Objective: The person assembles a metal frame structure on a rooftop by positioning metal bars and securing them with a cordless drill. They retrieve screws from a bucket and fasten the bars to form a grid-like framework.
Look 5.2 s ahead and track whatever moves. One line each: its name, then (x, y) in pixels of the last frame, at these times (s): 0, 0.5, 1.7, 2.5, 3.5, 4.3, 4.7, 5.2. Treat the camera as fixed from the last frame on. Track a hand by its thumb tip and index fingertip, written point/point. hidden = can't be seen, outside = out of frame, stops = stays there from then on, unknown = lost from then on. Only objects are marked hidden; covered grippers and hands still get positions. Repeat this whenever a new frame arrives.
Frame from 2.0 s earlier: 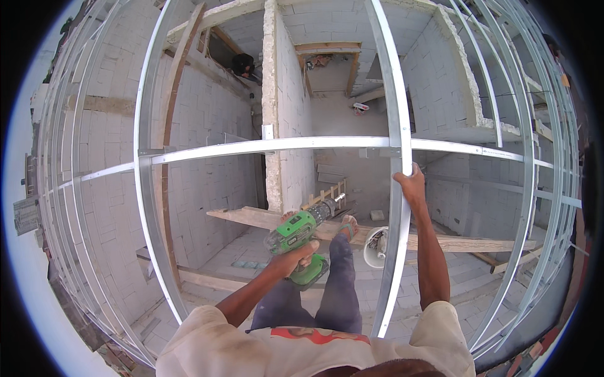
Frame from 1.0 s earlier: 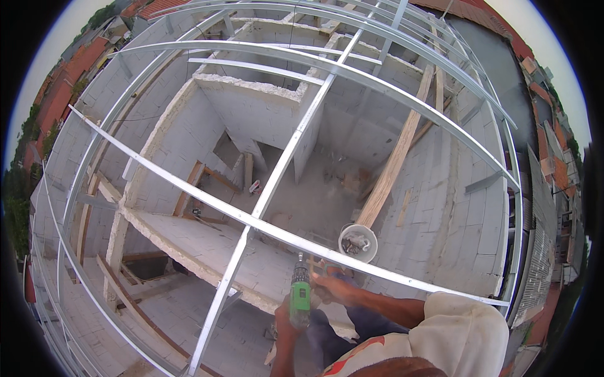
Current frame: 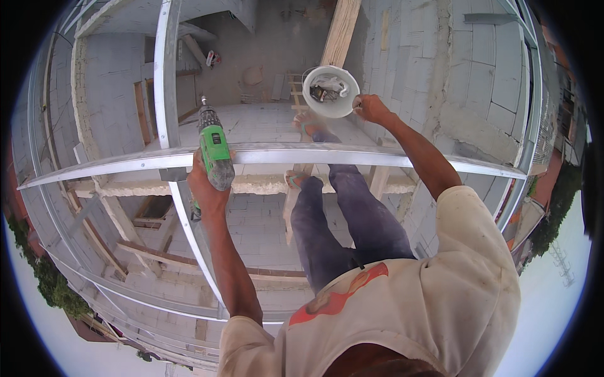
green cordless drill: (214, 151) (200, 171) (221, 129) (222, 131) (292, 130) (390, 105) (380, 82) (393, 140)
left hand: (229, 158)/(213, 147) (220, 167)/(206, 161) (231, 140)/(218, 135) (233, 140)/(218, 137) (275, 178)/(230, 155) (192, 199)/(189, 197) (211, 119)/(220, 136) (223, 123)/(229, 130)
right hand: (356, 111)/(357, 109) (340, 108)/(340, 100) (369, 152)/(367, 132) (372, 145)/(362, 130) (300, 183)/(297, 152) (364, 160)/(370, 146) (362, 126)/(365, 100) (379, 177)/(380, 148)

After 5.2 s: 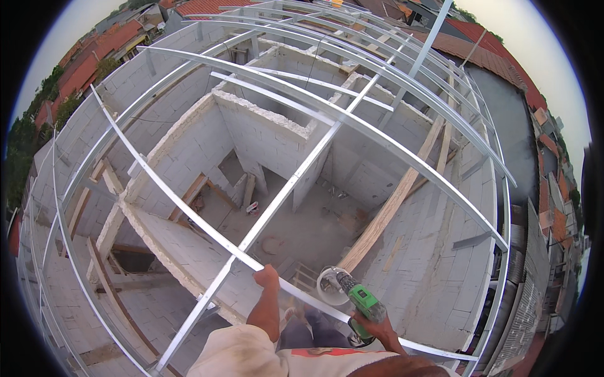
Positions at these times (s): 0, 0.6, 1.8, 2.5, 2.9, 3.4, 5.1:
green cordless drill: (363, 302) (379, 338) (424, 346) (444, 345) (436, 315) (429, 198) hidden
left hand: (267, 265)/(265, 271) (261, 267)/(261, 271) (259, 268)/(258, 272) (269, 268)/(269, 272) (263, 265)/(264, 270) (252, 277)/(250, 283) (325, 281)/(321, 275)
right hand: (352, 315)/(356, 305) (367, 346)/(372, 342) (414, 354)/(419, 350) (432, 356)/(441, 349) (428, 323)/(432, 319) (429, 207)/(432, 198) unknown

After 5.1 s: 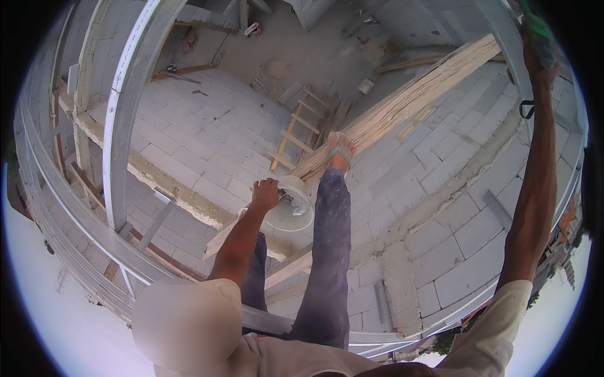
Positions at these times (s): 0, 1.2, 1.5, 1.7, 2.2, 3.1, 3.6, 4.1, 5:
green cordless drill: hidden (505, 10) (503, 15) (511, 21) (543, 98) (535, 111) (535, 115) (533, 115) hidden
white plastic bucket of screws: (289, 203) (455, 5) (467, 3) (450, 12) (466, 9) outside outside outside outside
left hand: (280, 194)/(277, 180) outside outside outside outside outside outside outside outside

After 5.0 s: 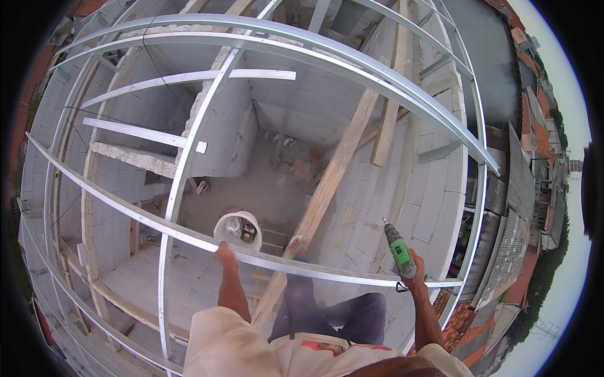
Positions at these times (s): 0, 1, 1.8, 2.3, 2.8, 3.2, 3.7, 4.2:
green cordless drill: (400, 254) (422, 181) (321, 65) (321, 69) (324, 70) (324, 68) (321, 70) (318, 74)
white plastic bucket of screws: (238, 233) (235, 232) (233, 243) (236, 240) (233, 246) (241, 236) (229, 273) (189, 302)
left hand: (224, 241)/(225, 243) (229, 239)/(226, 239) (224, 263)/(226, 264) (225, 263)/(225, 263) (226, 263)/(225, 263) (224, 261)/(226, 262) (206, 290)/(213, 292) (152, 322)/(165, 326)
right hand: (397, 261)/(400, 252) (426, 191)/(427, 175) (326, 58)/(319, 53) (330, 68)/(319, 55) (333, 70)/(324, 58) (333, 67)/(324, 57) (333, 70)/(323, 58) (326, 72)/(319, 61)

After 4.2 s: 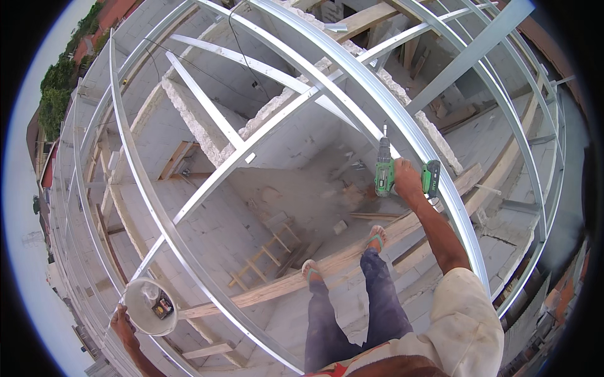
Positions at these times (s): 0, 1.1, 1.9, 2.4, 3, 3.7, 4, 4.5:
green cordless drill: (389, 174) (380, 176) (385, 176) (404, 255) (385, 287) (376, 271) (386, 266) (392, 274)
white plastic bucket of screws: (151, 306) (354, 236) (368, 211) (388, 221) (386, 248) (391, 240) (398, 236) (395, 235)
long silver metal channel bar: (373, 87) (373, 87) (373, 87) (373, 87) (408, 156) (441, 198) (458, 170) (445, 105)
left hand: (120, 306)/(128, 310) (321, 229)/(336, 226) (344, 207)/(357, 205) (394, 235)/(389, 234) (373, 272)/(375, 270) (371, 252)/(371, 256) (379, 250)/(379, 252) (384, 260)/(382, 259)
right hand: (400, 177)/(400, 160) (393, 172)/(395, 160) (398, 178)/(395, 156) (410, 249)/(402, 224) (451, 249)/(470, 218) (458, 250)/(465, 232) (479, 227)/(485, 211) (494, 196)/(496, 179)

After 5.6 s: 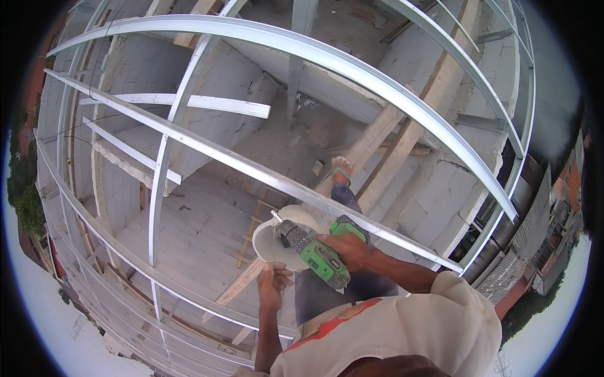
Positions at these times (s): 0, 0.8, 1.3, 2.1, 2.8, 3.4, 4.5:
green cordless drill: (323, 256) (395, 205) (401, 210) (424, 249) (491, 241) (353, 60) (301, 39)
white plastic bucket of screws: (283, 239) (276, 180) (283, 155) (279, 164) (269, 176) (276, 161) (289, 160)
left hand: (268, 264)/(282, 267) (254, 172)/(258, 177) (262, 169)/(264, 172) (265, 165)/(267, 170) (275, 164)/(273, 167) (273, 167)/(269, 169) (271, 171)/(269, 179)
right hand: (324, 261)/(315, 239) (396, 213)/(399, 192) (400, 220)/(407, 199) (418, 263)/(431, 244) (472, 250)/(484, 239) (357, 58)/(342, 39) (309, 48)/(296, 32)

